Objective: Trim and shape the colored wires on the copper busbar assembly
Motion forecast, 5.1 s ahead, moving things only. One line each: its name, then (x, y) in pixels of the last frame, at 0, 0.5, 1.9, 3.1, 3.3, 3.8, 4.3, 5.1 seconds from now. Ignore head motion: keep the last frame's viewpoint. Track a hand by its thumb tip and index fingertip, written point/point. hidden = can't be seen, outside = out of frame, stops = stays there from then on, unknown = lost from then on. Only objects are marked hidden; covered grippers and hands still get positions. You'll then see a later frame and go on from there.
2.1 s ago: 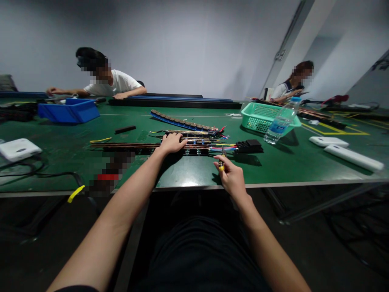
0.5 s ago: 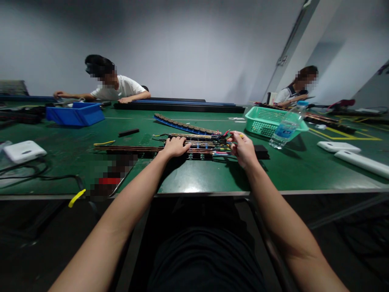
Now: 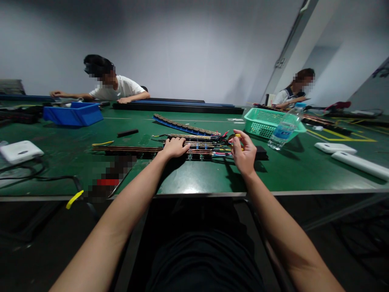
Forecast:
yellow-handled pliers: (233, 140) (236, 138) (233, 128) (229, 131) (231, 131) (236, 130) (230, 134) (235, 130)
right hand: (234, 137)/(233, 132) (241, 134)/(240, 131) (238, 115)/(239, 114) (224, 129)/(224, 123) (229, 127)/(230, 120) (238, 121)/(239, 119) (227, 126)/(225, 125) (234, 125)/(235, 119)

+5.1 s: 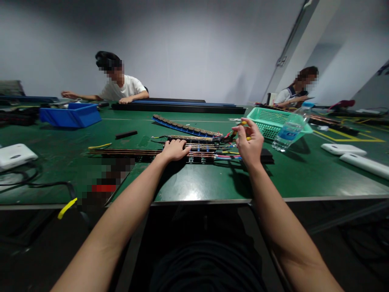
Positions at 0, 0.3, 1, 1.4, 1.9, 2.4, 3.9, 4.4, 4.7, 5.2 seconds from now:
yellow-handled pliers: (239, 131) (247, 157) (227, 177) (224, 174) (241, 169) (232, 175) (244, 163) (241, 163) stops
right hand: (239, 127)/(239, 120) (256, 154)/(260, 147) (223, 183)/(218, 176) (220, 190)/(210, 183) (246, 161)/(243, 167) (229, 180)/(227, 175) (259, 160)/(249, 156) (254, 159)/(243, 155) (260, 158)/(246, 154) (251, 159)/(240, 154)

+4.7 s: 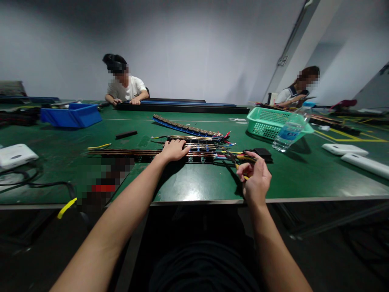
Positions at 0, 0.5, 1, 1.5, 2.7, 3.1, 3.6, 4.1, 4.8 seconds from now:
yellow-handled pliers: (242, 164) (239, 164) (243, 162) (228, 159) (241, 156) (251, 124) (242, 134) (240, 135) (222, 148)
left hand: (190, 147)/(185, 143) (190, 147)/(185, 144) (190, 146)/(185, 143) (190, 147)/(186, 143) (190, 146)/(186, 143) (191, 146)/(187, 140) (194, 137)/(188, 136) (195, 139)/(190, 140) (195, 141)/(191, 140)
right hand: (259, 158)/(246, 154) (250, 159)/(240, 154) (252, 160)/(250, 148) (221, 159)/(220, 155) (231, 161)/(241, 146) (253, 120)/(255, 110) (253, 121)/(248, 121) (250, 123)/(244, 123) (215, 150)/(214, 150)

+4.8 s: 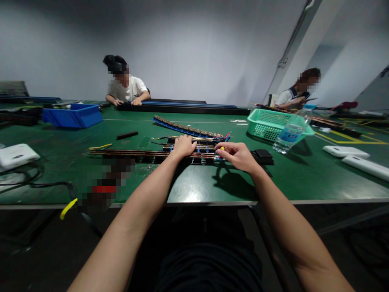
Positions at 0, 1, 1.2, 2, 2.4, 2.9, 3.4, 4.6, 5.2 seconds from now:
yellow-handled pliers: (222, 149) (237, 138) (239, 136) (233, 132) (236, 133) (237, 133) (246, 140) (265, 184) (249, 183)
right hand: (215, 151)/(215, 152) (241, 128)/(240, 130) (245, 126)/(243, 127) (233, 128)/(234, 123) (235, 127)/(237, 123) (237, 127)/(239, 124) (253, 134)/(251, 130) (284, 185)/(284, 172) (265, 185)/(266, 176)

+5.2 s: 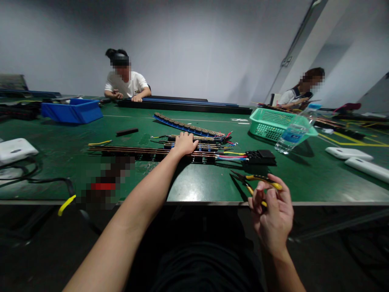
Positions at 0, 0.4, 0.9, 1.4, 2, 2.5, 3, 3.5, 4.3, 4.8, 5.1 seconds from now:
yellow-handled pliers: (252, 183) (245, 191) (246, 179) (243, 169) (226, 170) (241, 169) (232, 179) (239, 141) (239, 139) (235, 130) (232, 132)
right hand: (269, 187)/(270, 177) (270, 205)/(262, 184) (262, 188)/(261, 173) (246, 172)/(250, 159) (221, 182)/(210, 175) (244, 163)/(246, 174) (223, 183)/(221, 179) (243, 130)/(240, 132) (240, 131)/(237, 129) (236, 120)/(237, 120) (229, 123)/(230, 123)

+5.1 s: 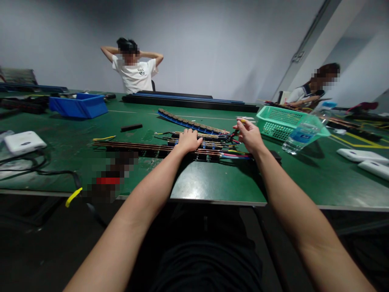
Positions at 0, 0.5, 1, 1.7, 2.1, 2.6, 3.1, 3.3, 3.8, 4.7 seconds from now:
yellow-handled pliers: (238, 130) (239, 133) (247, 159) (255, 181) (255, 173) (252, 167) (235, 167) (236, 171) (254, 167) (237, 171)
right hand: (236, 120)/(236, 121) (230, 125)/(233, 128) (249, 156)/(249, 153) (254, 195)/(268, 175) (249, 180)/(259, 170) (248, 173)/(257, 159) (222, 179)/(215, 173) (226, 172)/(229, 169) (263, 158)/(255, 164) (228, 172)/(228, 164)

